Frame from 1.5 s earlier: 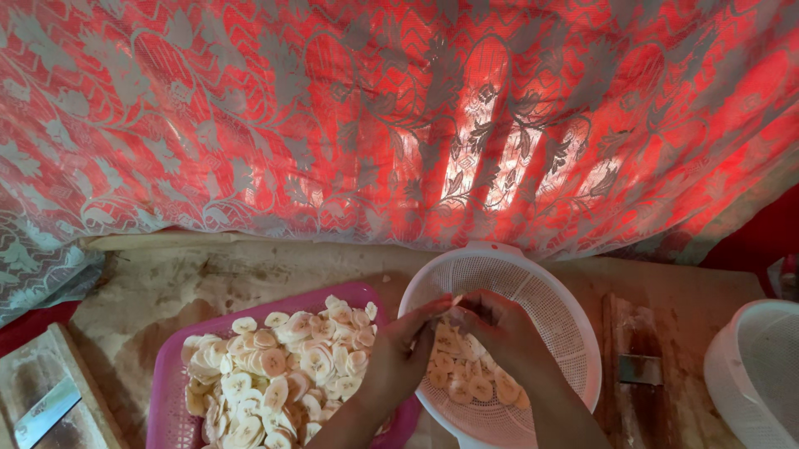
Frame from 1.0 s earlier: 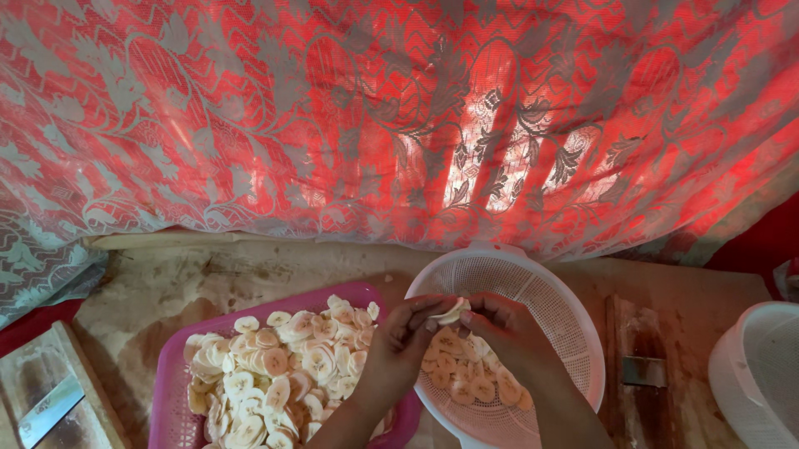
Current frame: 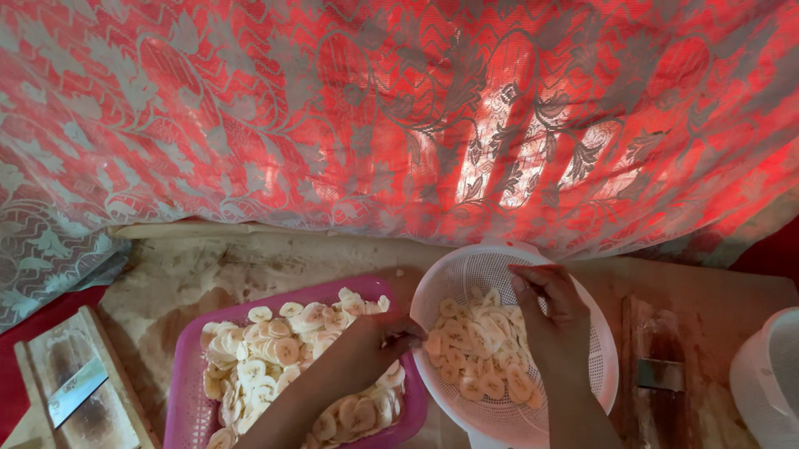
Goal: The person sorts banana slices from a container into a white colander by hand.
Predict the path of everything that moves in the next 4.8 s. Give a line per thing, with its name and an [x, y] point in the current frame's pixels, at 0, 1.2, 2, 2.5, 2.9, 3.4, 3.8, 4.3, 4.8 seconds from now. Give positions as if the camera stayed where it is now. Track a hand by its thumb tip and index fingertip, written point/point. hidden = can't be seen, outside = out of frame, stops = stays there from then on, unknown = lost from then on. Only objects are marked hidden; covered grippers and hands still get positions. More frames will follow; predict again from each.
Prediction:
clump of banana slices: hidden [352, 290] [448, 310] [448, 306] [439, 301] [443, 305] [442, 304] [432, 302] [431, 302]
left hand: [411, 342]/[418, 337] [341, 294]/[353, 279] [434, 300]/[452, 292] [437, 303]/[449, 292] [428, 298]/[442, 285] [443, 314]/[444, 285] [438, 307]/[444, 286] stops
right hand: [517, 280]/[516, 267] [472, 308]/[466, 290] [457, 322]/[462, 299] [455, 336]/[466, 324] [531, 340]/[525, 324] [450, 304]/[454, 301] [456, 308]/[456, 296] [447, 321]/[447, 299] [455, 319]/[447, 298]

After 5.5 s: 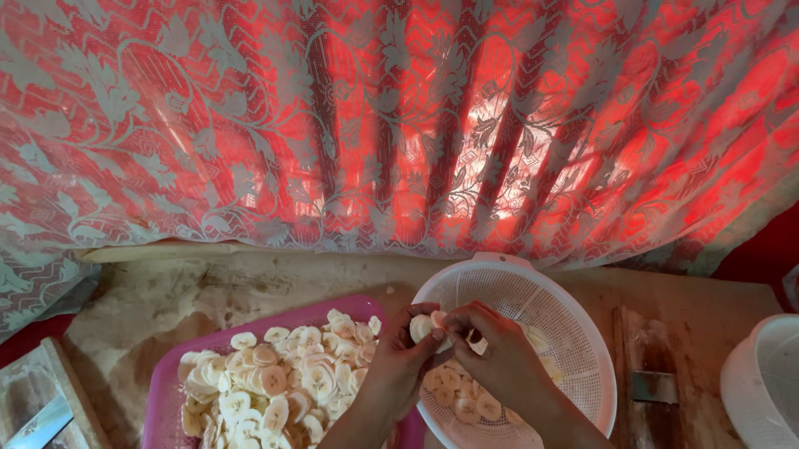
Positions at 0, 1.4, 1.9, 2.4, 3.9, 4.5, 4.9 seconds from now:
left hand: [438, 332]/[437, 310] [440, 335]/[440, 315] [450, 342]/[447, 318] [423, 330]/[431, 295] [440, 331]/[446, 307] [436, 336]/[438, 312] [432, 346]/[431, 320]
right hand: [453, 341]/[447, 324] [485, 315]/[484, 303] [468, 335]/[470, 314] [481, 350]/[473, 331] [451, 338]/[445, 314] [448, 345]/[445, 321] [446, 363]/[437, 325]

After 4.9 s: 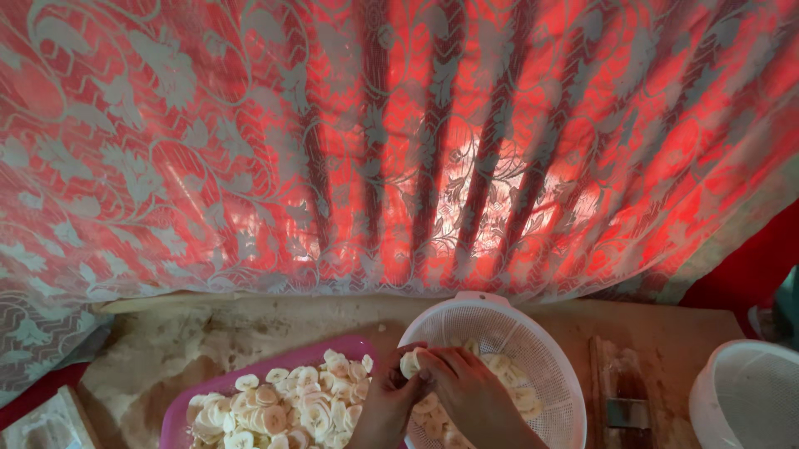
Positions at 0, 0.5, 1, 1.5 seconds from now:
clump of banana slices: [411, 363] [424, 363] stops
right hand: [435, 386]/[426, 351] [484, 363]/[472, 354] [490, 372]/[489, 367] [429, 384]/[430, 359]

